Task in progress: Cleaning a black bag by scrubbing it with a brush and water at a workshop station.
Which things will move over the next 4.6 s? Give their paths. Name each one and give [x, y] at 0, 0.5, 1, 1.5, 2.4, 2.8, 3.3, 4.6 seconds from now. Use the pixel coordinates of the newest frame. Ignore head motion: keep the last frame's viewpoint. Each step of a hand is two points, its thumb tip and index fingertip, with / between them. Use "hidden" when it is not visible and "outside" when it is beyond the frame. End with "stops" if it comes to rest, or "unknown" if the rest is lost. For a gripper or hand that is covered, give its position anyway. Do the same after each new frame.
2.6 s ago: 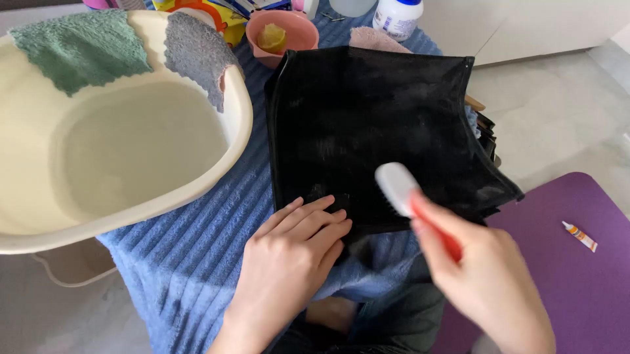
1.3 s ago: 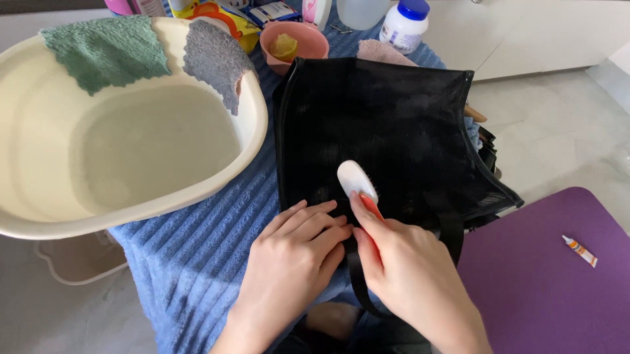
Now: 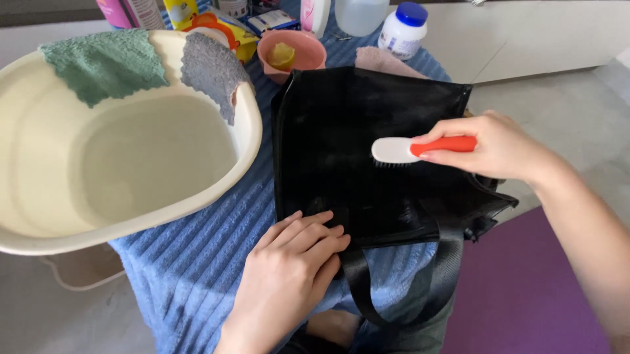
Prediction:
black mesh tote bag: [374, 167] [379, 161] [383, 144] [376, 139] [382, 160] [383, 163] [377, 165] [374, 154]
white scrub brush with red handle: [418, 149] [380, 131] [359, 170] [351, 164] [327, 124] [338, 120] [370, 141] [419, 181]
right hand: [430, 158]/[417, 151] [386, 145]/[384, 128] [377, 188]/[358, 176] [367, 178]/[349, 172] [339, 133]/[325, 123] [350, 131]/[340, 119] [380, 161]/[370, 145] [437, 201]/[412, 190]

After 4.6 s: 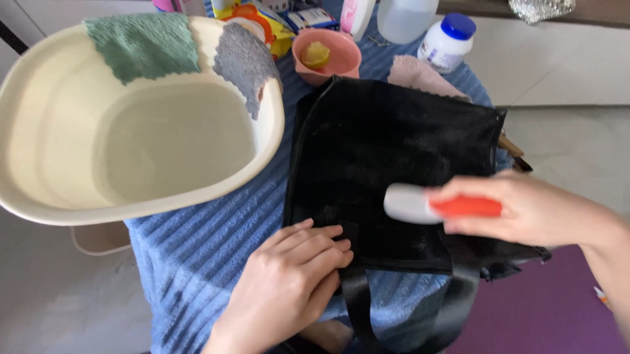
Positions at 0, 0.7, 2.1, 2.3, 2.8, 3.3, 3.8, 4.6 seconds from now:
black mesh tote bag: [394, 172] [392, 182] [382, 189] [383, 189] [375, 181] [381, 183] [388, 185] [382, 185]
white scrub brush with red handle: [438, 205] [452, 172] [468, 234] [502, 203] [475, 223] [482, 290] [489, 314] [481, 259]
left hand: [337, 265]/[351, 260] [338, 265]/[349, 261] [442, 336]/[479, 298] [431, 291]/[446, 295] [418, 286]/[438, 286] [414, 276]/[419, 306] [419, 283]/[419, 302] [415, 279]/[415, 300]
right hand: [454, 229]/[429, 212] [464, 193]/[443, 171] [473, 262]/[466, 214] [508, 226]/[498, 195] [486, 254]/[465, 219] [501, 319]/[468, 283] [504, 344]/[473, 307] [498, 289]/[477, 259]

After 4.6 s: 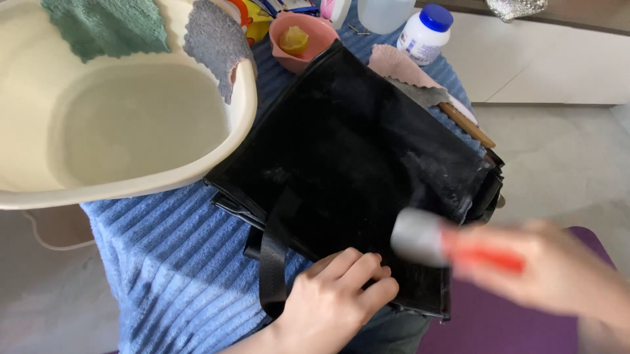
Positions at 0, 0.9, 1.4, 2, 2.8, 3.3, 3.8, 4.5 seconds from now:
black mesh tote bag: [354, 172] [357, 175] [354, 183] [359, 164] [360, 164] [364, 167] [357, 200] [351, 196]
white scrub brush with red handle: [451, 246] [374, 228] [379, 160] [324, 187] [308, 182] [322, 184] [375, 150] [390, 159]
left hand: [385, 265]/[385, 286] [377, 271]/[381, 287] [384, 265]/[381, 286] [380, 266]/[377, 289] [376, 276]/[380, 294] [270, 246]/[268, 241] [272, 216]/[242, 159] [275, 222]/[252, 185]
right hand: [465, 274]/[446, 246] [395, 250]/[366, 229] [387, 177]/[382, 157] [330, 215]/[324, 178] [320, 209]/[304, 174] [333, 213]/[318, 179] [383, 172]/[374, 145] [393, 180]/[396, 143]

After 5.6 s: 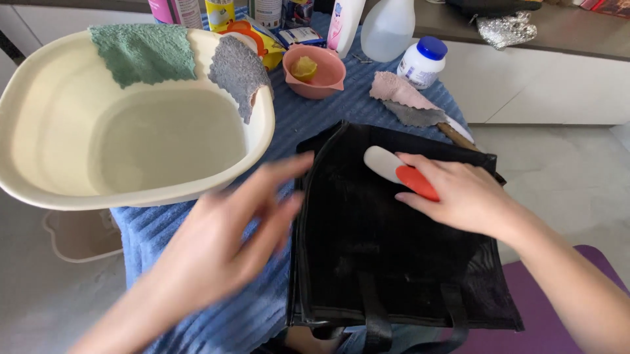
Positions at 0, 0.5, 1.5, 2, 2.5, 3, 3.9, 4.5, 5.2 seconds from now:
black mesh tote bag: [394, 231] [399, 227] [419, 195] [410, 203] [414, 188] [401, 175] [383, 226] [391, 192] [384, 218]
white scrub brush with red handle: [401, 172] [414, 176] [494, 78] [443, 94] [354, 191] [363, 187] [351, 182] [341, 208] [382, 162]
left hand: [293, 206]/[313, 162] [362, 126]/[352, 117] [334, 147]/[338, 141] [304, 187]/[296, 201] [287, 181]/[274, 200] [322, 173]/[324, 179] [272, 213]/[271, 224] [279, 211]/[277, 219] [280, 207]/[273, 222]
right hand: [401, 197]/[401, 157] [424, 194]/[414, 164] [464, 95]/[493, 113] [429, 114]/[449, 66] [356, 199]/[337, 167] [364, 196]/[348, 168] [359, 196]/[346, 173] [346, 226]/[339, 209] [385, 176]/[378, 154]

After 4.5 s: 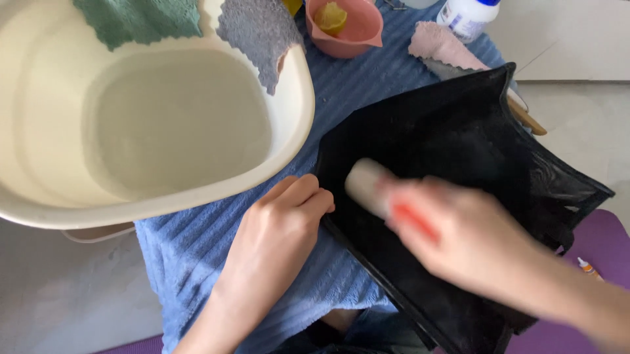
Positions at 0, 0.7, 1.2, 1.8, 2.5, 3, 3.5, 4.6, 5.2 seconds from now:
black mesh tote bag: [463, 187] [453, 218] [454, 216] [466, 227] [531, 212] outside outside [547, 166] [582, 115]
white scrub brush with red handle: [391, 201] [432, 140] [438, 134] [425, 174] [506, 259] hidden hidden [517, 265] [534, 208]
left hand: [318, 205]/[318, 216] [319, 201]/[314, 221] [317, 201]/[312, 220] [320, 196]/[312, 216] [413, 154]/[460, 143] [577, 246]/[538, 205] outside [421, 245]/[461, 187] [491, 216]/[548, 198]
right hand: [398, 222]/[389, 203] [436, 158]/[427, 130] [439, 146]/[429, 114] [432, 187]/[422, 149] [496, 276]/[513, 271] unknown

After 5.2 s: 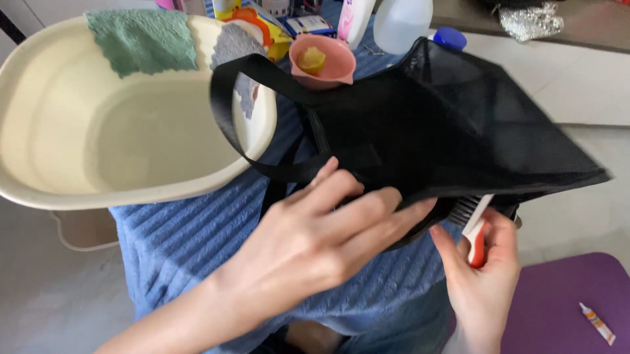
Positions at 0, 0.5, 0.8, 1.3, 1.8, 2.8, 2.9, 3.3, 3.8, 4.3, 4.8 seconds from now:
black mesh tote bag: [443, 133] [415, 141] [415, 142] [409, 142] [406, 135] [402, 132] [403, 134] [407, 136] [408, 135] [408, 140] [409, 141]
white scrub brush with red handle: [476, 228] [458, 216] [421, 229] [372, 213] [382, 220] [377, 182] [375, 193] [383, 204] [386, 218] [364, 225] [391, 210]
left hand: [385, 213]/[427, 199] [348, 234]/[369, 158] [343, 233]/[360, 160] [341, 231]/[357, 162] [336, 231]/[354, 162] [340, 232]/[350, 164] [339, 231]/[351, 164] [338, 233]/[352, 164] [337, 234]/[353, 163] [339, 234]/[353, 162] [340, 234]/[349, 148]
right hand: [437, 228]/[469, 210] [445, 240]/[458, 206] [413, 251]/[420, 219] [374, 227]/[368, 201] [392, 231]/[367, 203] [385, 204]/[371, 180] [385, 211]/[366, 184] [394, 223]/[372, 199] [392, 235]/[378, 194] [361, 243]/[364, 217] [392, 237]/[398, 198]

